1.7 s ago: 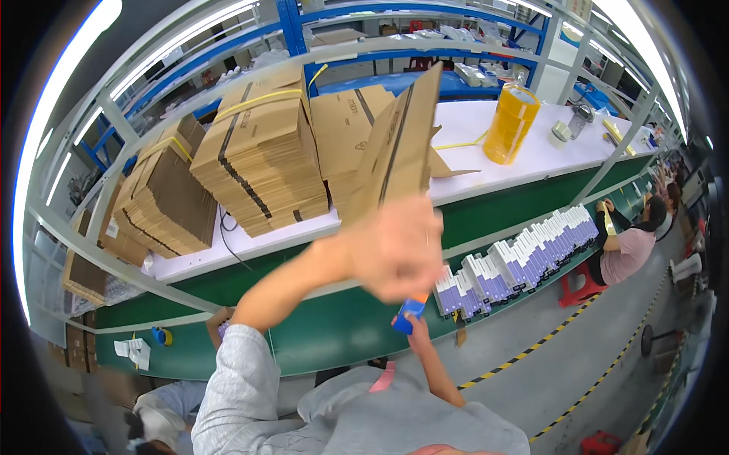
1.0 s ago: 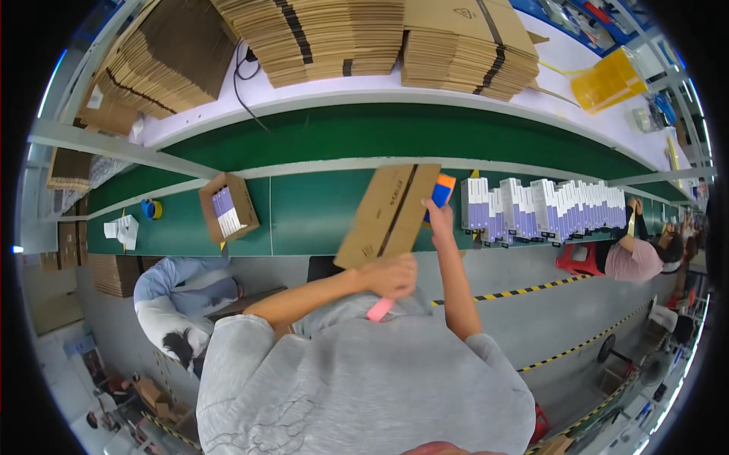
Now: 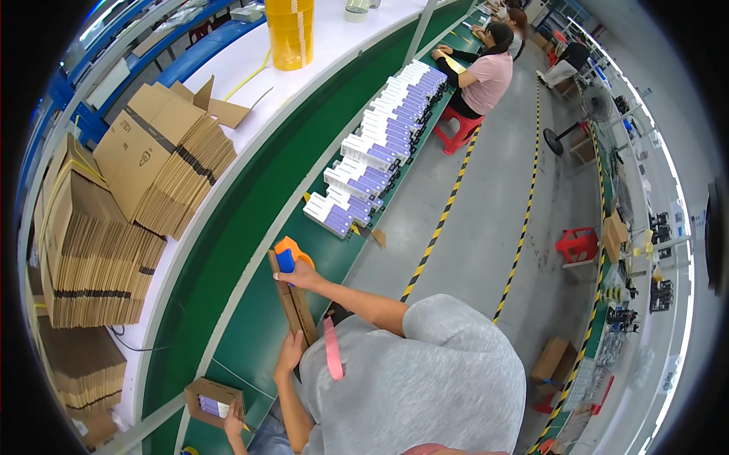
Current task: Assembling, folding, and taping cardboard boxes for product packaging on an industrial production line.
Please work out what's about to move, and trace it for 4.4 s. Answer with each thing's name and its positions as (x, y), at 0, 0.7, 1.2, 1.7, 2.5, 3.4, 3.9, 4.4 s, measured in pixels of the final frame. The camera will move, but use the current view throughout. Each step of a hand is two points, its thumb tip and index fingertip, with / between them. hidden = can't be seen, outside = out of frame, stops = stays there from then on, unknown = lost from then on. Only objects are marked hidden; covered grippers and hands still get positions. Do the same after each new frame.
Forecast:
orange and blue tape dispenser: (288, 256) (306, 246) (299, 290) (316, 285) (333, 274) (292, 299) (316, 310) (304, 318)
small brown cardboard box: (294, 301) (290, 302) (276, 324) (285, 323) (297, 317) (300, 317) (289, 327) (291, 324)
left hand: (300, 332)/(293, 327) (276, 330)/(281, 340) (270, 318)/(242, 331) (295, 356)/(271, 337) (288, 321)/(262, 323) (275, 318)/(269, 318) (281, 328)/(291, 329) (279, 328)/(274, 327)
right hand: (276, 276)/(289, 278) (306, 273)/(315, 260) (299, 313)/(303, 306) (301, 311)/(319, 293) (326, 282)/(331, 282) (288, 305)/(299, 305) (315, 318)/(322, 313) (301, 325)/(313, 319)

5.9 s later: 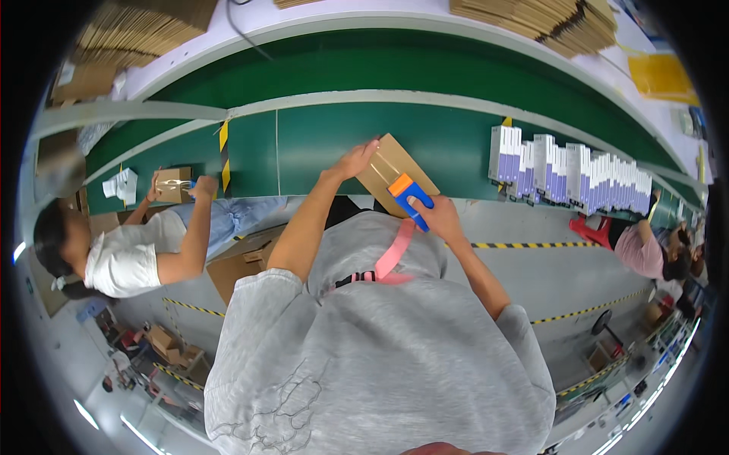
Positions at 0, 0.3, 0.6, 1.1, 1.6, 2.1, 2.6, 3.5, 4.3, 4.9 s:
orange and blue tape dispenser: (409, 198) (444, 238) (434, 235) (427, 214) (437, 144) stops
small brown cardboard box: (395, 175) (400, 178) (401, 181) (390, 183) (343, 143) (336, 154) (340, 155) (346, 158) (358, 169) (363, 171)
bunch of white and purple product packs: hidden hidden hidden hidden (576, 169) (576, 169) (581, 167) (374, 150) (359, 167) (363, 167)
left hand: (375, 142)/(377, 139) (373, 142)/(370, 143) (374, 142)/(369, 147) (351, 151)/(359, 162) (339, 165)/(338, 160) (341, 188)/(340, 178) (355, 184)/(349, 176) (327, 154)/(321, 149) (331, 162)/(330, 165) (330, 163)/(330, 166)
right hand: (412, 199)/(420, 215) (446, 240)/(450, 253) (432, 236)/(443, 247) (410, 209)/(418, 220) (536, 185)/(552, 185) (589, 195)/(587, 202) (568, 167)/(594, 173) (384, 189)/(408, 124) (358, 177)/(342, 159) (366, 187)/(348, 170)

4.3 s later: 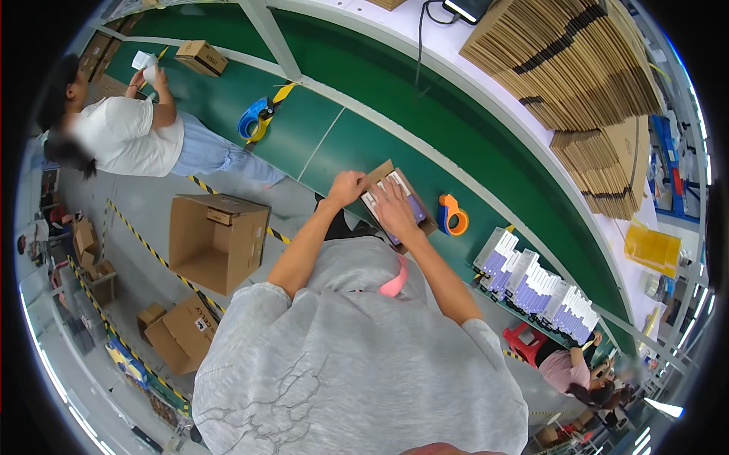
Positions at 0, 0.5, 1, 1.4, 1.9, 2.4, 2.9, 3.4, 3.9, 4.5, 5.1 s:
small brown cardboard box: (395, 202) (404, 207) (324, 146) (231, 104) stops
bunch of white and purple product packs: (394, 201) (395, 203) (320, 144) (299, 116) stops
small brown cardboard box: hidden hidden (633, 146) (633, 146) (635, 141) (610, 197) (474, 203) (410, 183) (405, 180) (388, 207) (393, 218)
left hand: (366, 181)/(363, 183) (363, 181)/(361, 183) (286, 151)/(289, 157) (348, 192)/(349, 196) (355, 209)/(355, 210) (402, 191)/(407, 194) (426, 236)/(436, 210) (395, 209)/(391, 193) (380, 197)/(375, 201) (380, 185)/(365, 170) (366, 231)/(358, 213)
right hand: (381, 208)/(378, 185) (379, 218)/(374, 196) (404, 213)/(399, 206) (620, 186)/(633, 178) (628, 189)/(634, 173) (572, 271)/(577, 261) (411, 246)/(412, 252) (431, 179)/(423, 184) (427, 164)/(431, 158) (404, 242)/(417, 226) (391, 217)/(398, 220)

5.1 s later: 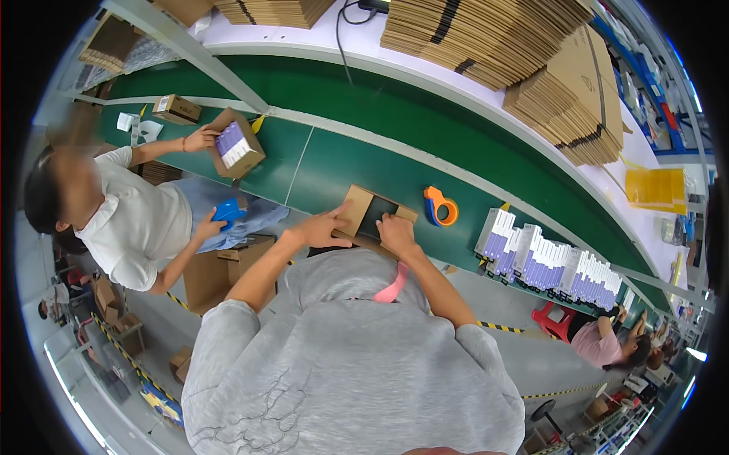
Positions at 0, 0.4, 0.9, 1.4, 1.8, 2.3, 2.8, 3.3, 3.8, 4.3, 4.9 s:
orange and blue tape dispenser: (441, 207) (441, 207) (441, 207) (446, 206) (410, 222) (402, 235) (396, 229) (391, 229) (395, 228) (392, 231) (443, 275)
left hand: (351, 240)/(342, 224) (375, 208)/(361, 186) (373, 203)/(365, 187) (371, 202)/(363, 192) (372, 200)/(364, 189) (387, 213)/(390, 215) (361, 192)/(360, 191) (359, 196)/(359, 196) (371, 195)/(377, 203) (379, 186)/(383, 183) (376, 185)/(381, 184)
right hand: (377, 221)/(385, 222) (401, 203)/(393, 204) (392, 222)/(400, 200) (432, 210)/(445, 212) (411, 224)/(414, 232) (402, 238)/(405, 241) (398, 225)/(405, 241) (392, 225)/(400, 237) (394, 224)/(404, 239) (391, 228)/(399, 239) (440, 272)/(451, 285)

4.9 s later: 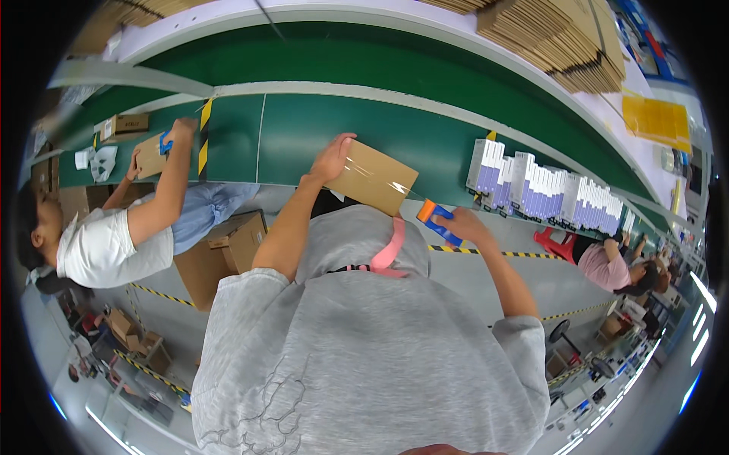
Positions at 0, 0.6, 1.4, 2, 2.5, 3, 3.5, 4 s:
orange and blue tape dispenser: (439, 222) (412, 190) (397, 150) stops
small brown cardboard box: (371, 177) (400, 180) (392, 174) (369, 165) (326, 170) (269, 205) (263, 232) (308, 206)
bunch of white and purple product packs: (526, 182) (526, 182) (526, 182) (531, 179) (525, 170) (296, 189) (310, 193) (332, 181)
left hand: (348, 139)/(353, 137) (321, 146)/(331, 151) (337, 177)/(333, 170) (344, 185)/(337, 174) (295, 144)/(286, 131) (307, 167)/(305, 152) (317, 171)/(324, 156) (320, 166)/(318, 159)
right hand: (434, 219)/(449, 230) (397, 194)/(398, 194) (513, 184)/(539, 204) (513, 176)/(540, 181) (515, 174)/(545, 169) (337, 199)/(331, 149) (358, 189)/(351, 156) (366, 189)/(364, 174)

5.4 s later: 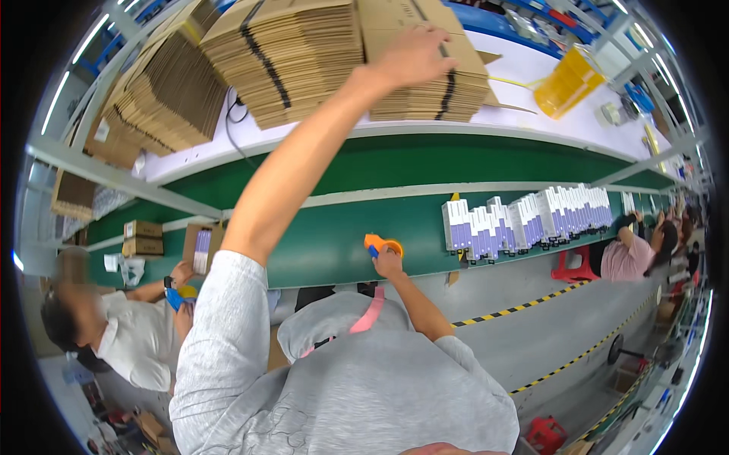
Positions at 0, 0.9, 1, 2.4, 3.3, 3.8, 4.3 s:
orange and blue tape dispenser: (383, 248) (390, 259) (392, 259) (368, 235) (384, 220) (404, 217) (388, 224)
small brown cardboard box: (419, 34) (443, 14) (449, 18) (284, 232) (323, 224) stops
small brown cardboard box: hidden (458, 24) (465, 28) (346, 231) (355, 252) (360, 250) (343, 258)
left hand: (454, 57)/(445, 37) (420, 30)/(430, 17) (419, 32)/(429, 18) (288, 269)/(285, 265) (333, 296)/(337, 278) (331, 284)/(332, 284) (298, 259)/(294, 269)
right hand: (374, 259)/(386, 246) (383, 266)/(386, 264) (385, 265)/(386, 265) (360, 247)/(363, 244) (370, 225)/(377, 225) (390, 235)/(395, 230) (384, 245)/(385, 236)

